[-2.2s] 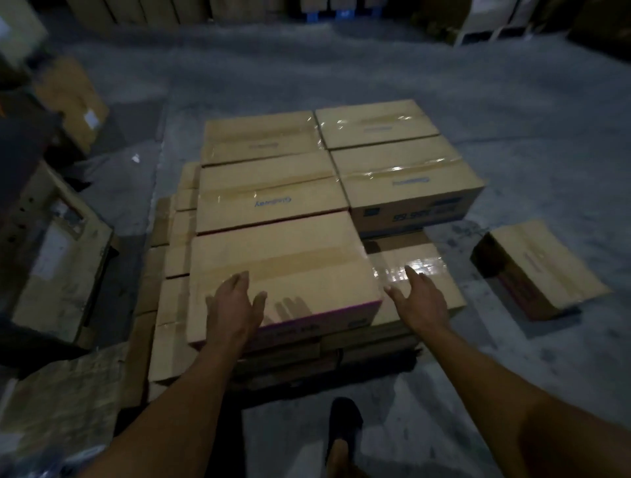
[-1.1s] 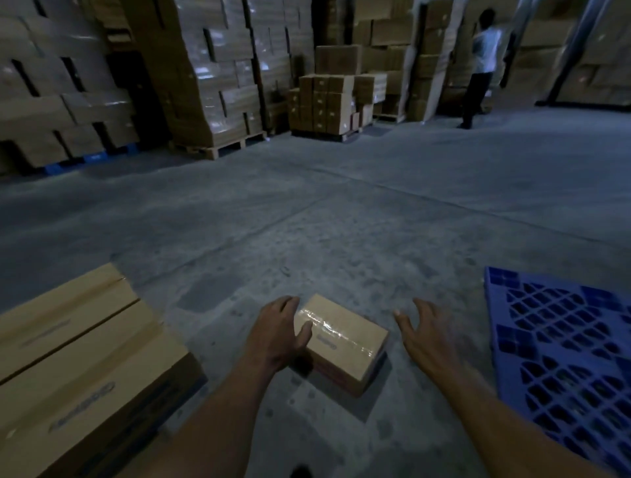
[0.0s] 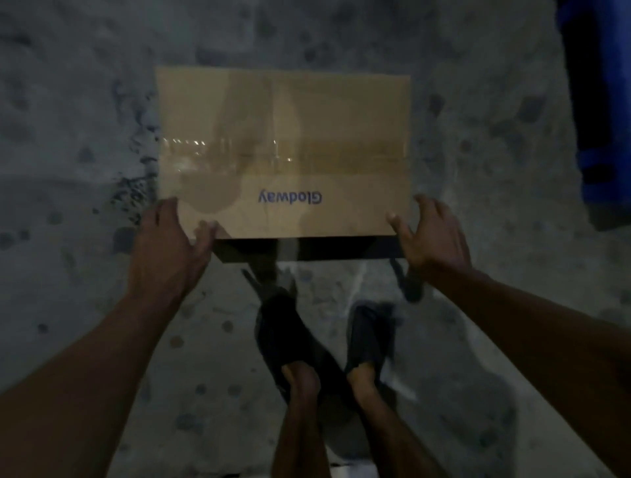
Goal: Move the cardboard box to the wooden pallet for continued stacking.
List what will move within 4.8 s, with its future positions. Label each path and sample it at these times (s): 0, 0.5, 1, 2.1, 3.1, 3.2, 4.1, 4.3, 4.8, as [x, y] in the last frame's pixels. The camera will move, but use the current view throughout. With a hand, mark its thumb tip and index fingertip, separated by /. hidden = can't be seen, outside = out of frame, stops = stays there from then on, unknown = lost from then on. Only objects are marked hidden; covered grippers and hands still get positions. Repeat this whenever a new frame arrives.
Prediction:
taped Glodway cardboard box: [284, 155] [279, 154] [295, 131] hidden hidden hidden outside outside outside
left hand: [210, 226]/[170, 204] [213, 219]/[175, 197] [160, 214]/[140, 195] unknown
right hand: [392, 211]/[420, 193] [372, 208]/[402, 200] [469, 155]/[487, 144] unknown

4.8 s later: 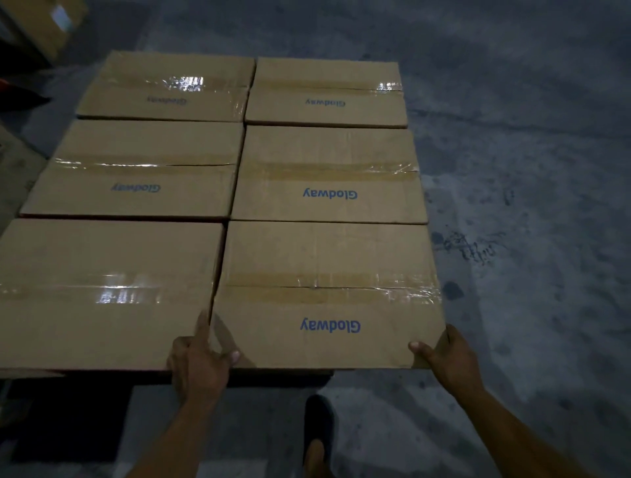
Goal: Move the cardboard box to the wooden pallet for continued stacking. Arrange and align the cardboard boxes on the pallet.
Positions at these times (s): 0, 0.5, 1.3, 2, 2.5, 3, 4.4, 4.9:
taped Glodway cardboard box: [328, 294] [323, 286] [303, 292] [303, 292] [303, 292] [303, 292] [339, 291] [317, 293]
left hand: [238, 358]/[202, 314] [255, 383]/[226, 346] [348, 380]/[221, 355] outside [610, 298]/[571, 313] [464, 279]/[455, 293] [344, 303]/[330, 312] unknown
right hand: [409, 345]/[433, 332] [420, 360]/[444, 329] [602, 259]/[404, 184] outside outside/[534, 204] [482, 258]/[447, 250] [399, 306]/[402, 297] [367, 309]/[366, 289]

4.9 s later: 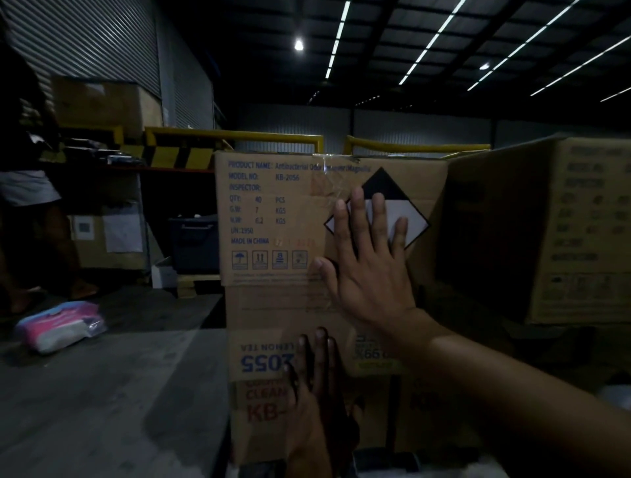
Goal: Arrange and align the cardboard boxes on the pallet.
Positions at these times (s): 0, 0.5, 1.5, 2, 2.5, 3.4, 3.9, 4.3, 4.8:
taped Glodway cardboard box: [330, 222] [326, 214] [318, 209] stops
taped Glodway cardboard box: [552, 232] [552, 232] [552, 232] [552, 232] [516, 227] [490, 213] [463, 206] [457, 208] [466, 210]
right hand: [320, 255]/[345, 203] [315, 244]/[336, 199] [310, 244]/[331, 198] [391, 236]/[425, 158] outside [532, 256]/[556, 205] [484, 242]/[500, 201] [476, 240]/[486, 202] [498, 237]/[509, 195]

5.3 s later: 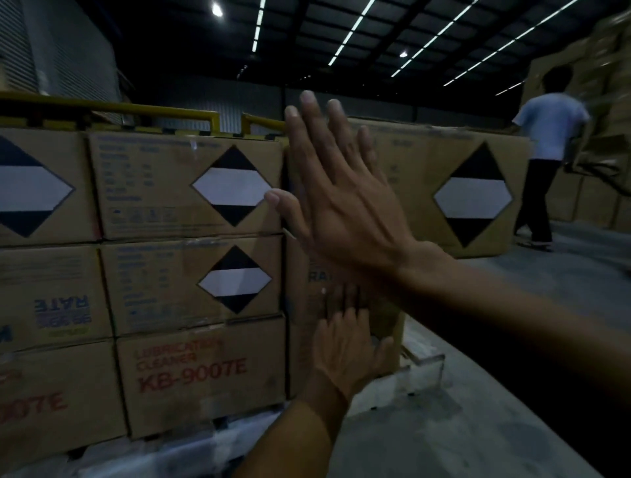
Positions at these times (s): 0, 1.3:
taped Glodway cardboard box: [419, 187] [354, 179]
left hand: [389, 344]/[365, 347] [374, 304]/[350, 265]
right hand: [274, 184]/[300, 111] [359, 200]/[372, 165]

